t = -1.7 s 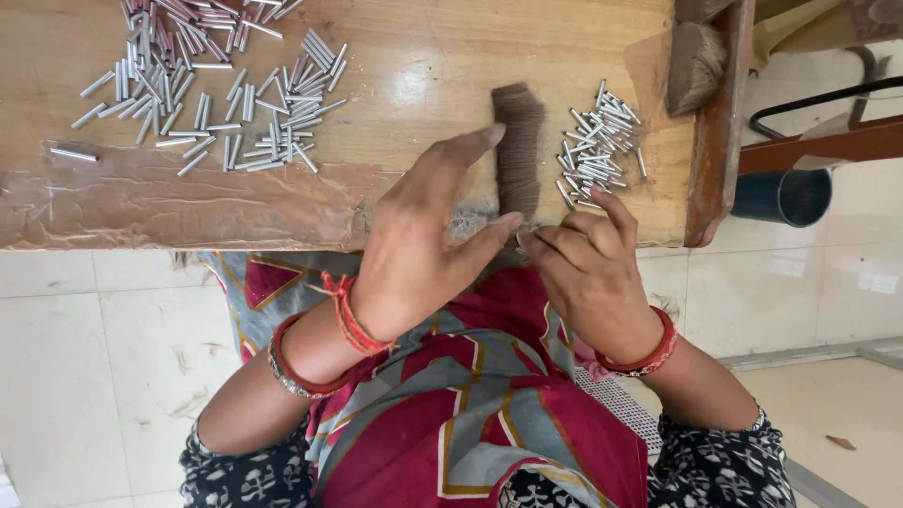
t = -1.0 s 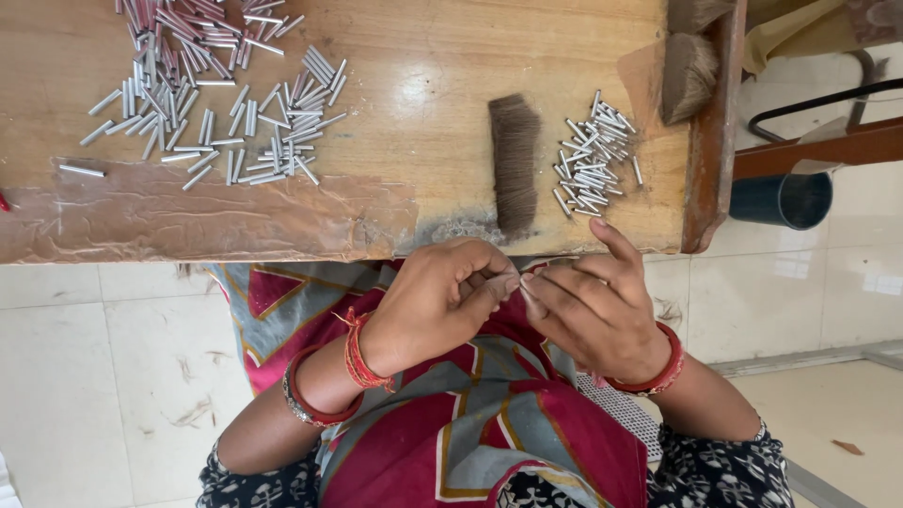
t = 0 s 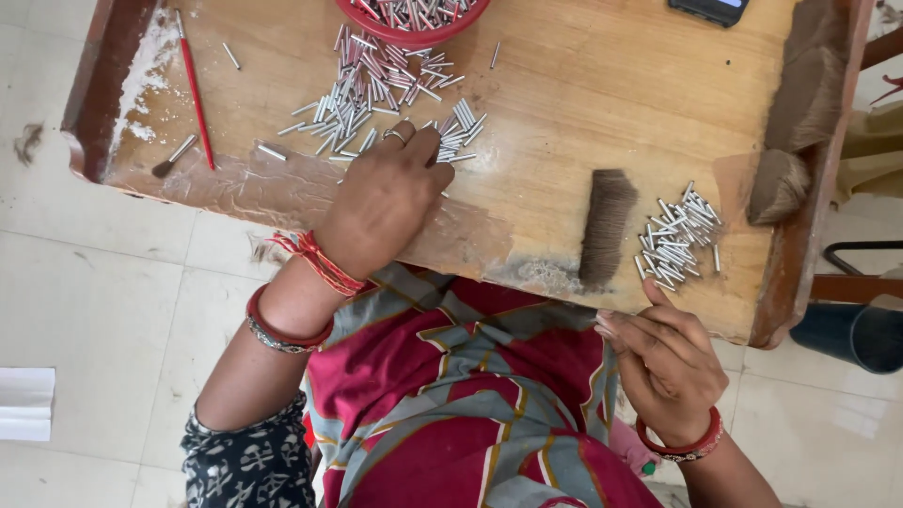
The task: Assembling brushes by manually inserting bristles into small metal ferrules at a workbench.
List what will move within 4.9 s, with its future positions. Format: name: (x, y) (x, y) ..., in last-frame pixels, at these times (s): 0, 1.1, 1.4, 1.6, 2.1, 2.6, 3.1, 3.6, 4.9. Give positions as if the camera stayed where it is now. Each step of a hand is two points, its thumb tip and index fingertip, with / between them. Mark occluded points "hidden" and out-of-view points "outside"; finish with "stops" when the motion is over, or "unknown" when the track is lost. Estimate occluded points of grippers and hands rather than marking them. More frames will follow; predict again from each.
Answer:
small silver metal ferrule: hidden (584, 349) (578, 331) (577, 332) (575, 329) (580, 340) (609, 311) hidden hidden
left hand: (427, 191)/(429, 184) (577, 328)/(576, 321) (570, 314)/(566, 303) (571, 320)/(568, 312) (575, 328)/(572, 313) (574, 333)/(570, 322) (600, 304)/(593, 289) (582, 267)/(612, 221) (594, 268)/(628, 192)
right hand: (615, 327)/(607, 311) (595, 348)/(602, 336) (596, 334)/(600, 315) (601, 339)/(602, 315) (601, 348)/(603, 322) (607, 356)/(601, 327) (631, 323)/(629, 304) (623, 317)/(595, 294) (597, 316)/(595, 294)

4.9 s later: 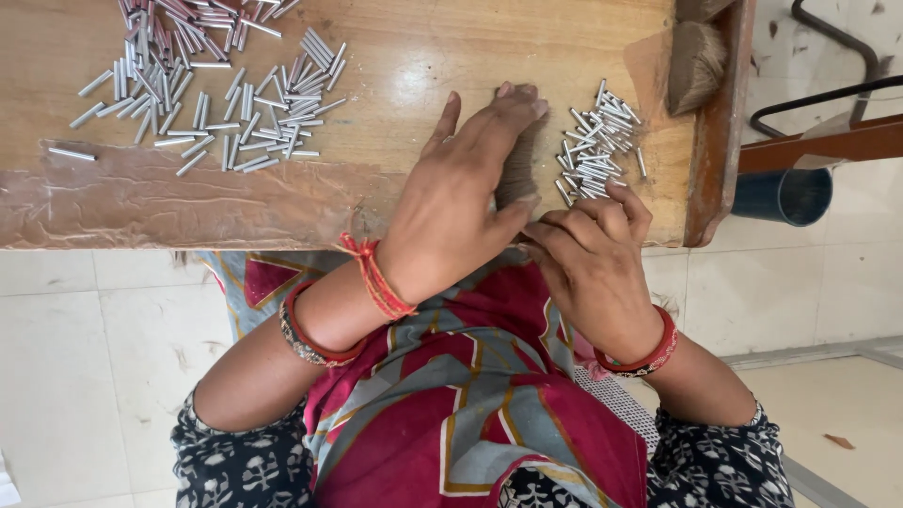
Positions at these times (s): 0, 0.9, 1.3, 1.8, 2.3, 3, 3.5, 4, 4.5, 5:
small silver metal ferrule: hidden hidden hidden hidden (500, 274) (516, 289) stops
left hand: (518, 204)/(536, 104) (511, 278)/(506, 273) (512, 282)/(512, 287) (282, 148)/(263, 134) (495, 272)/(506, 252) (503, 280)/(499, 271) (502, 277)/(494, 265) (501, 280)/(495, 267) (501, 282)/(500, 263) (505, 280)/(506, 277)
right hand: (535, 253)/(528, 230) (529, 287)/(527, 262) (550, 287)/(528, 272) (540, 263)/(533, 246) (538, 290)/(538, 279) (530, 295)/(532, 282) (540, 289)/(524, 259) (533, 296)/(532, 262) (545, 294)/(531, 271) (539, 294)/(524, 269)

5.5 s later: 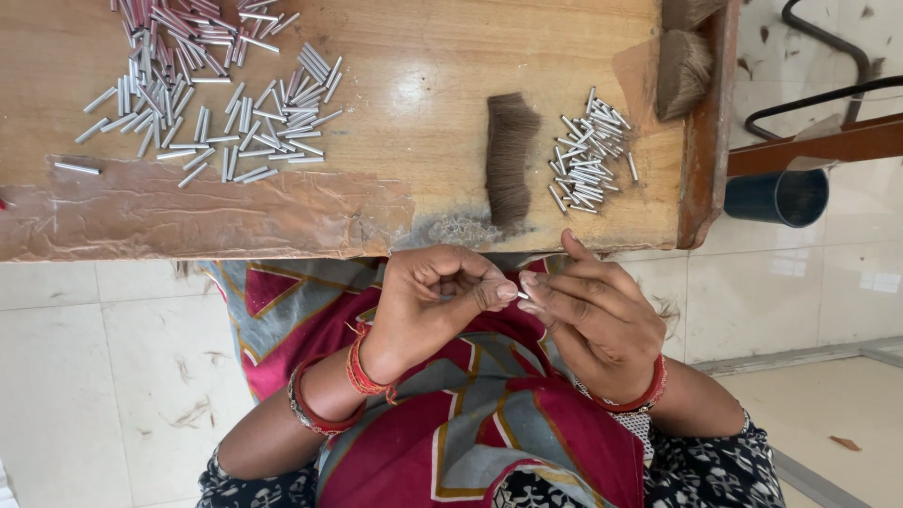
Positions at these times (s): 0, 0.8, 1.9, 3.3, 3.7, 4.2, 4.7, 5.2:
small silver metal ferrule: (306, 159) (306, 159) (306, 159) (306, 159) (306, 159) (411, 224) (516, 289) (530, 305)
small tuft of brown bristles: hidden hidden hidden (513, 280) (514, 282) (520, 273) (531, 284) (527, 283)
left hand: (504, 291)/(501, 286) (499, 206)/(503, 138) (514, 231)/(536, 131) (486, 290)/(498, 279) (506, 292)/(507, 287) (281, 164)/(283, 165) (506, 284)/(517, 269) (512, 292)/(509, 281)
right hand: (542, 305)/(530, 279) (594, 224)/(586, 199) (536, 255)/(532, 251) (527, 290)/(522, 279) (539, 294)/(520, 279) (546, 275)/(530, 260) (542, 294)/(544, 286) (536, 309)/(541, 295)

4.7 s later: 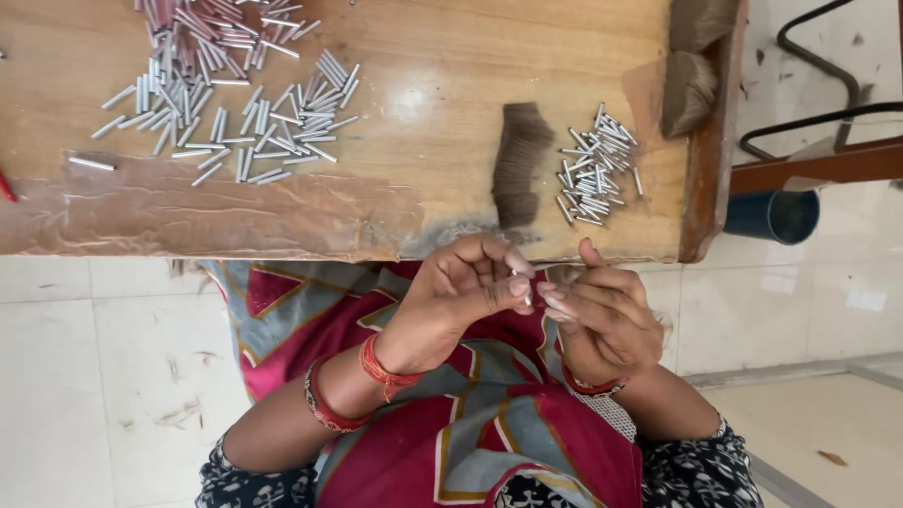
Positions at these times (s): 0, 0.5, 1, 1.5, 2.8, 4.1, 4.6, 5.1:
small silver metal ferrule: (525, 291) (537, 307) (524, 292) (522, 289) (530, 294) hidden hidden hidden
left hand: (517, 286)/(527, 271) (521, 293)/(519, 283) (507, 278)/(502, 267) (512, 289)/(509, 275) (513, 283)/(504, 284) (517, 223)/(523, 214) (525, 239)/(525, 214) (523, 236)/(523, 211)
right hand: (550, 297)/(553, 289) (542, 312)/(549, 298) (546, 298)/(536, 276) (541, 306)/(538, 279) (531, 314)/(549, 271) (566, 258)/(532, 239) (541, 265)/(535, 255) (546, 273)/(533, 261)

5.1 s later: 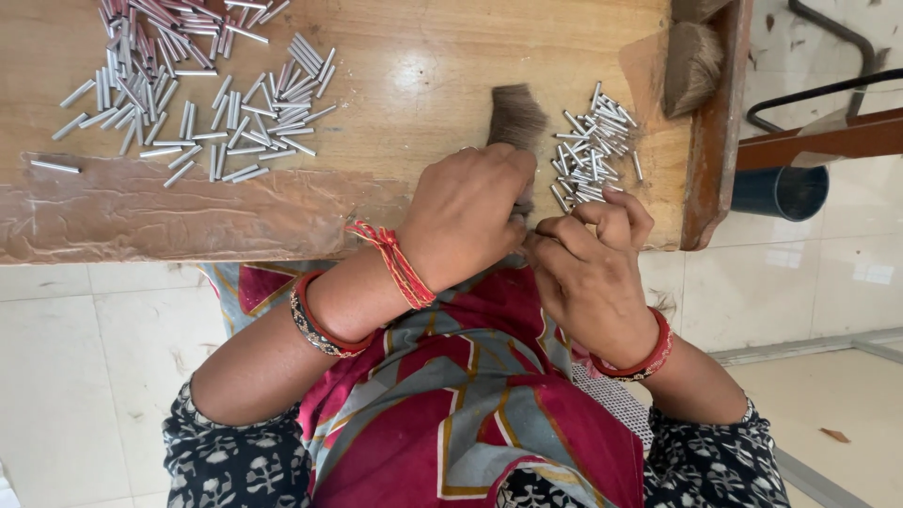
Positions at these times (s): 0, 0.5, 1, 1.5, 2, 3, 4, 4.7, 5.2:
small silver metal ferrule: (241, 172) (241, 172) (241, 172) (241, 172) (241, 172) (526, 287) (516, 276) (533, 244) hidden
small tuft of brown bristles: hidden (512, 242) (506, 267) (516, 273) (520, 267) (536, 286) (512, 265) hidden hidden
left hand: (515, 222)/(513, 194) (501, 218)/(486, 199) (496, 276)/(491, 256) (512, 286)/(507, 286) (390, 224)/(388, 213) (506, 273)/(504, 264) (497, 273)/(494, 261) (508, 257)/(509, 242) (506, 217)/(511, 208)
right hand: (540, 259)/(526, 247) (537, 256)/(519, 238) (525, 276)/(519, 261) (532, 291)/(520, 263) (542, 275)/(532, 260) (540, 299)/(542, 282) (534, 290)/(523, 262) (556, 256)/(551, 245) (561, 250)/(525, 233)

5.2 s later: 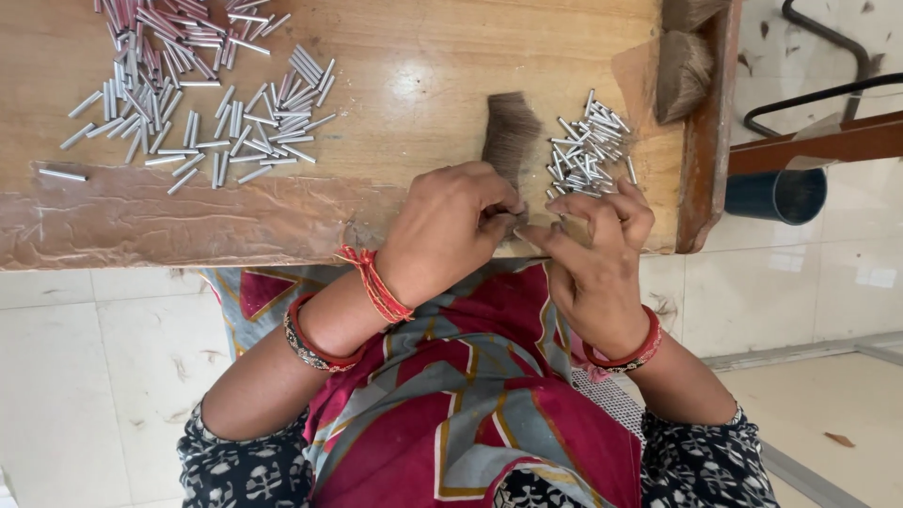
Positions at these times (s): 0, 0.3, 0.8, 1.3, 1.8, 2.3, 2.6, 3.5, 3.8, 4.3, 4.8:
small silver metal ferrule: (254, 175) (254, 175) (254, 175) (254, 175) (254, 175) (254, 175) (254, 175) (412, 230) (473, 251) (523, 290) (515, 285)
small tuft of brown bristles: hidden hidden hidden (509, 243) (505, 267) (517, 276) (515, 275) (510, 274) (515, 270) (532, 287) hidden
left hand: (505, 219)/(510, 210) (504, 216)/(508, 197) (511, 226)/(509, 197) (497, 219)/(489, 201) (496, 283)/(488, 258) (510, 289)/(506, 289) (498, 288)/(502, 289) (255, 178)/(242, 167) (468, 268)/(481, 248) (504, 274)/(500, 266) (495, 271)/(490, 260)
right hand: (560, 252)/(525, 236) (536, 255)/(528, 244) (535, 251)/(529, 247) (532, 258)/(517, 240) (526, 276)/(519, 269) (529, 296)/(519, 273) (543, 287)/(527, 273) (543, 284)/(524, 269) (530, 281)/(528, 268) (532, 294)/(537, 283) (522, 285)/(523, 271)

